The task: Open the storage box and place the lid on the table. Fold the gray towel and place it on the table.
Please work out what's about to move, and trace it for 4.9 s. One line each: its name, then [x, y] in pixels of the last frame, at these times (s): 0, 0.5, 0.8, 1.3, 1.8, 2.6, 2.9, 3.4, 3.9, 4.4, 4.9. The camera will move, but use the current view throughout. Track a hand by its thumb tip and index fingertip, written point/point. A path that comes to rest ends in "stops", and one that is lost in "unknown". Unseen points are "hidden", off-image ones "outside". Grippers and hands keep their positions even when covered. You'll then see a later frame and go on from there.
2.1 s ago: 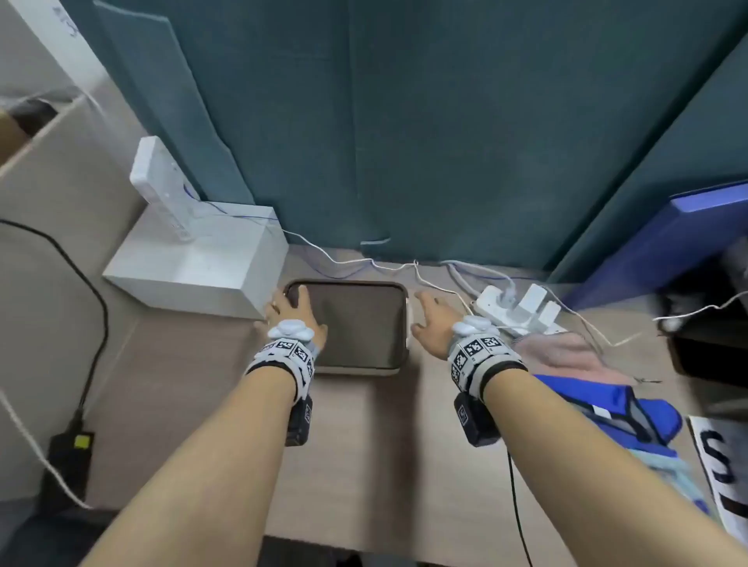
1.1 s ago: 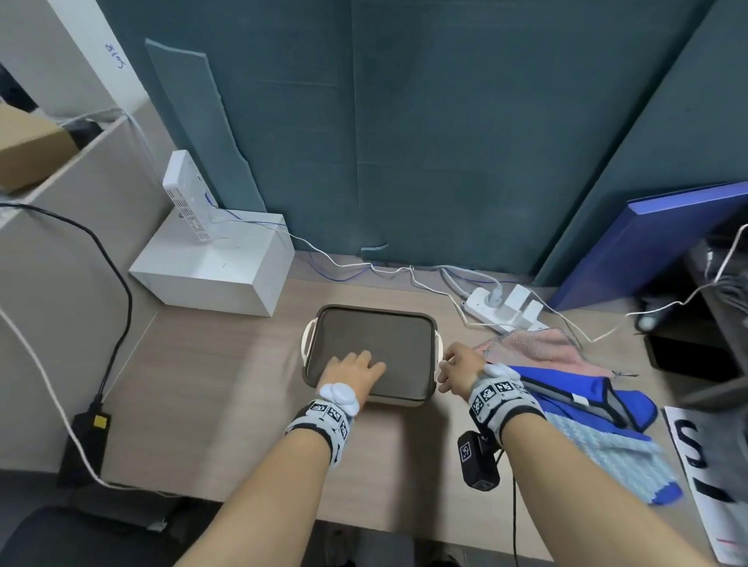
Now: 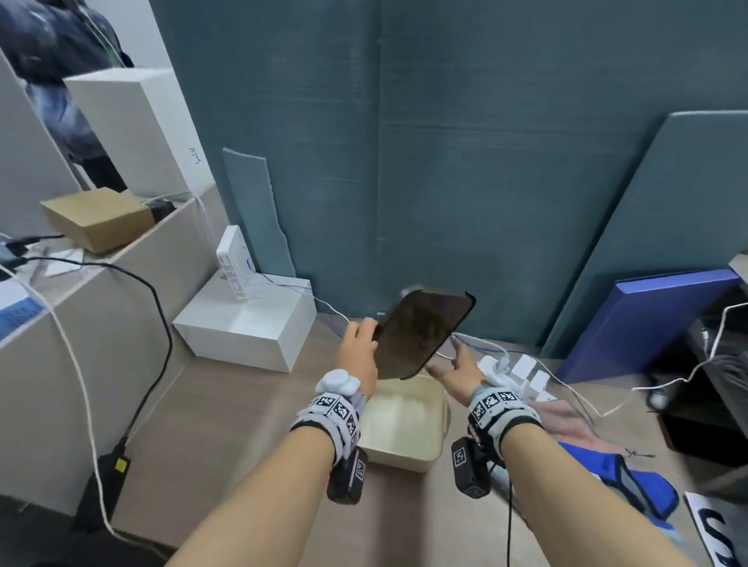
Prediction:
dark brown box lid: [421, 332] [394, 366] [367, 412] [335, 458] [341, 514] [324, 562] [324, 562] [324, 562] [324, 562] outside [352, 529]
cream storage box with handles: [403, 421] [403, 421] [403, 421] [371, 398] [359, 417] [354, 443] [317, 517] [325, 524] [303, 554] [326, 529] [352, 470]
left hand: [366, 347]/[375, 331] [351, 371]/[328, 338] [325, 380]/[317, 375] [283, 442]/[277, 450] [284, 509]/[283, 516] [318, 465]/[293, 438] [309, 472]/[303, 455] [294, 501]/[281, 495] [287, 562]/[267, 520] outside/[285, 521] [323, 530]/[298, 478]
right hand: [422, 365]/[449, 341] [435, 382]/[425, 368] [413, 403]/[400, 388] [438, 422]/[454, 399] [444, 428]/[452, 408] [455, 435]/[452, 419] [434, 502]/[436, 475] [439, 509]/[434, 497] [422, 520]/[420, 508] [408, 533]/[417, 522] [426, 510]/[433, 486]

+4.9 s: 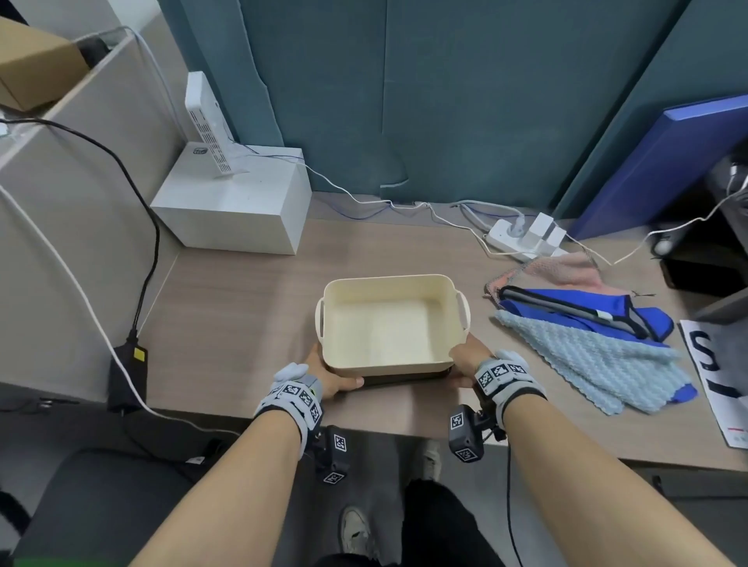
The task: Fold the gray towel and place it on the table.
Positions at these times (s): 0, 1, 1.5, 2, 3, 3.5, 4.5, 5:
dark brown box lid: [390, 378] [391, 290] [384, 291] stops
cream storage box with handles: [390, 325] [392, 244] stops
gray-blue zigzag knit towel: [602, 364] [602, 364] [602, 364] [585, 348] [515, 305] [430, 311] [426, 314] [430, 377]
left hand: [363, 382]/[327, 346] [373, 283]/[342, 281] [402, 323]/[395, 323] [520, 326]/[515, 316] [486, 304]/[485, 289] [422, 296]/[422, 283] [348, 344]/[358, 339] [367, 409]/[362, 395]
right hand: [455, 357]/[457, 339] [433, 260]/[440, 267] [460, 301]/[470, 298] [550, 332]/[547, 324] [496, 284]/[495, 275] [430, 280]/[426, 262] [502, 327]/[506, 324] [503, 403]/[511, 409]

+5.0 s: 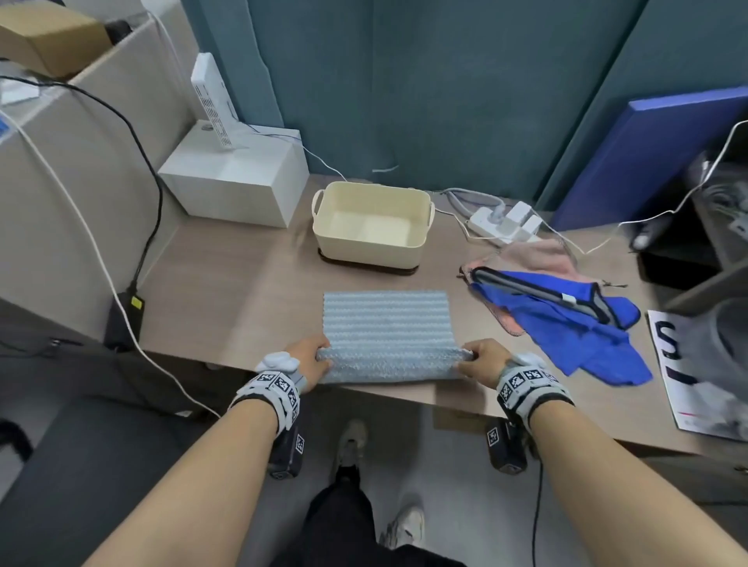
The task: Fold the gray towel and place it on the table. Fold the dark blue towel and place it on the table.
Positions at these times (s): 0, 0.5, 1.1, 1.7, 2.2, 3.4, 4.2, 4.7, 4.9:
gray-blue zigzag knit towel: [389, 338] [388, 318] [382, 314] [380, 317] [399, 315] [337, 298] [310, 300] [321, 302] [321, 302]
left hand: [331, 364]/[329, 352] [331, 302]/[327, 297] [328, 297]/[319, 287] [319, 348]/[328, 336] [371, 321]/[381, 311] [312, 267]/[304, 260] [297, 308]/[284, 294] [350, 272]/[344, 274] [407, 297]/[403, 294]
right hand: [457, 369]/[461, 371] [441, 304]/[445, 310] [428, 303]/[447, 292] [430, 342]/[448, 347] [425, 300]/[418, 284] [358, 279]/[364, 264] [326, 313]/[347, 298] [385, 295]/[401, 301] [448, 300]/[453, 304]

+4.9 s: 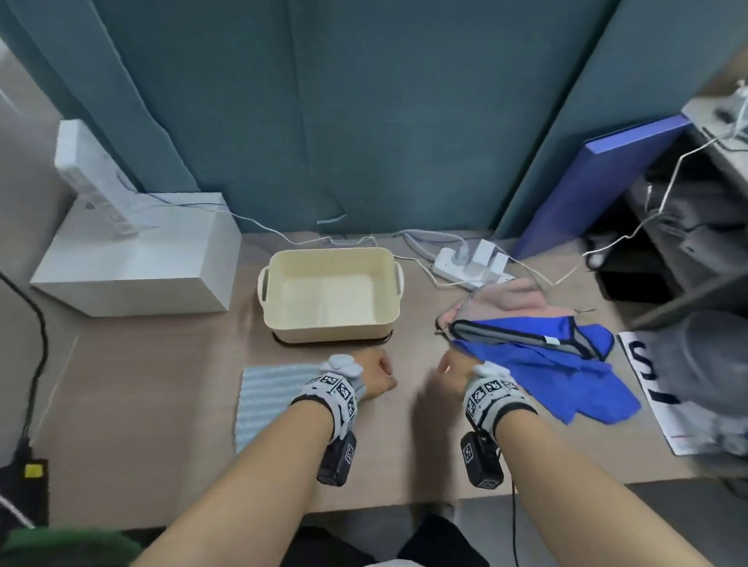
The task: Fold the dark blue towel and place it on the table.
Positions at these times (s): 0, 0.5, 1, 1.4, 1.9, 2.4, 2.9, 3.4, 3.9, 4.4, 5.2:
dark blue towel with black trim: [535, 336] [505, 331] [503, 330] [531, 309] [509, 320] [467, 321] [485, 308] [470, 319] [501, 297] [483, 305] [512, 258]
left hand: [397, 384]/[389, 379] [483, 334]/[482, 311] [474, 312]/[476, 309] [521, 298]/[536, 305] [581, 313]/[546, 274] [480, 284]/[481, 280] [459, 271]/[460, 266] [485, 275]/[483, 252] [518, 281]/[503, 260] [504, 254]/[491, 256] [482, 287]/[483, 273]
right hand: [437, 371]/[443, 373] [537, 340]/[537, 315] [556, 315]/[554, 316] [579, 288]/[560, 280] [585, 261]/[555, 259] [542, 286]/[544, 284] [526, 281]/[550, 264] [506, 266]/[517, 245] [512, 265]/[507, 254] [512, 254]/[531, 242] [555, 197]/[577, 183]

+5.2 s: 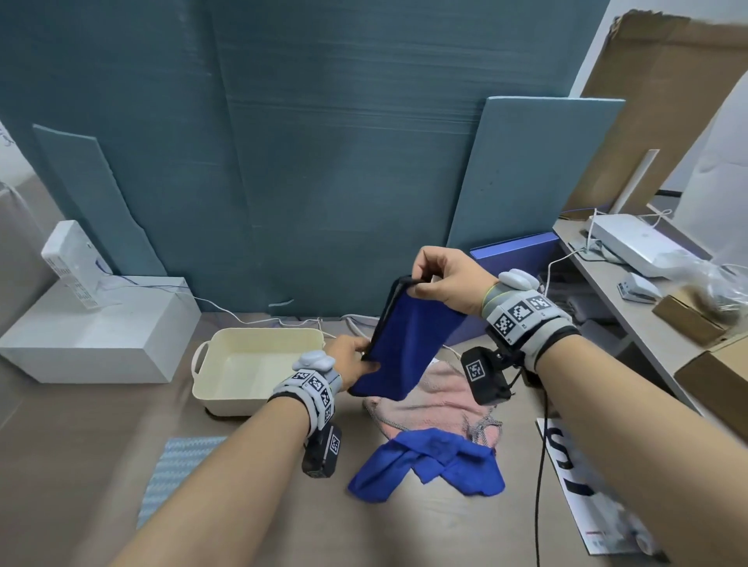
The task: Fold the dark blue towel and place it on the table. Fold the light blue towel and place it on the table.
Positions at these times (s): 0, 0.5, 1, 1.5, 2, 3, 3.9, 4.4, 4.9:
dark blue towel with black trim: [408, 340] [410, 343] [391, 362] [361, 390] [354, 389] [303, 460] [289, 480] [304, 484] [304, 484]
plain bright blue towel: [428, 461] [428, 461] [428, 461] [428, 461] [428, 461] [428, 461] [428, 461] [416, 454] [412, 453]
left hand: [377, 365]/[381, 353] [344, 366]/[333, 359] [349, 345]/[365, 347] [383, 369]/[363, 364] [321, 382]/[325, 374] [279, 477]/[257, 467] [258, 500]/[250, 489] [377, 477]/[363, 458] [372, 455]/[372, 446]
right hand: [411, 291]/[420, 281] [462, 306]/[469, 297] [417, 331]/[420, 318] [389, 363]/[376, 353] [382, 381]/[392, 370] [324, 487]/[329, 450] [314, 511]/[318, 486] [411, 466]/[414, 438] [437, 434]/[432, 435]

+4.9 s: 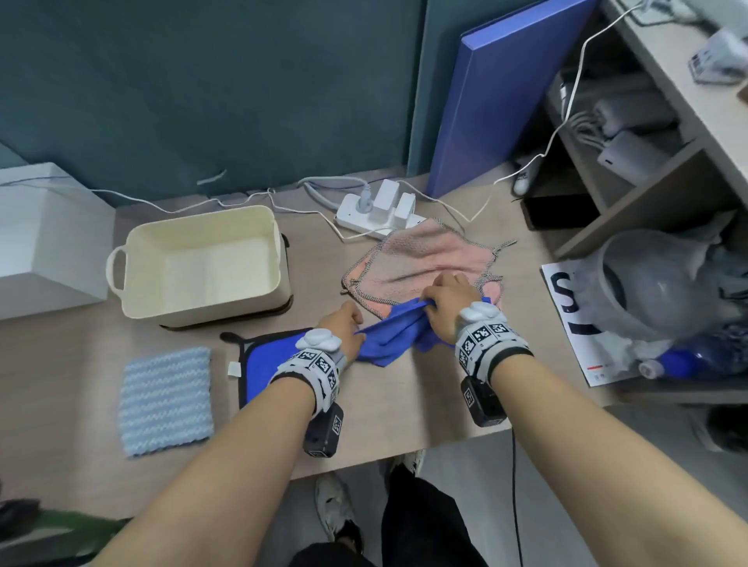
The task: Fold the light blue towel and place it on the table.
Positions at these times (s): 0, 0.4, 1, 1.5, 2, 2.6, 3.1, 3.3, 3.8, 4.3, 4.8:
plain bright blue towel: [403, 329] [429, 316] [429, 224] [438, 222] [401, 374] [409, 322] [411, 314] [412, 313] [412, 311] [414, 314] [417, 300]
left hand: [360, 337]/[359, 328] [350, 269]/[349, 269] [338, 155]/[341, 164] [345, 179]/[344, 190] [338, 378]/[335, 386] [349, 294]/[347, 296] [355, 299]/[352, 292] [357, 300]/[352, 294] [349, 295]/[346, 290] [351, 294]/[346, 290] [383, 279]/[396, 290]
right hand: [430, 304]/[423, 305] [483, 263]/[477, 263] [558, 171]/[544, 175] [539, 192]/[533, 186] [490, 417]/[483, 418] [475, 318]/[476, 313] [466, 315]/[471, 298] [470, 315]/[471, 303] [472, 305]/[474, 297] [476, 307]/[481, 302] [441, 277]/[439, 268]

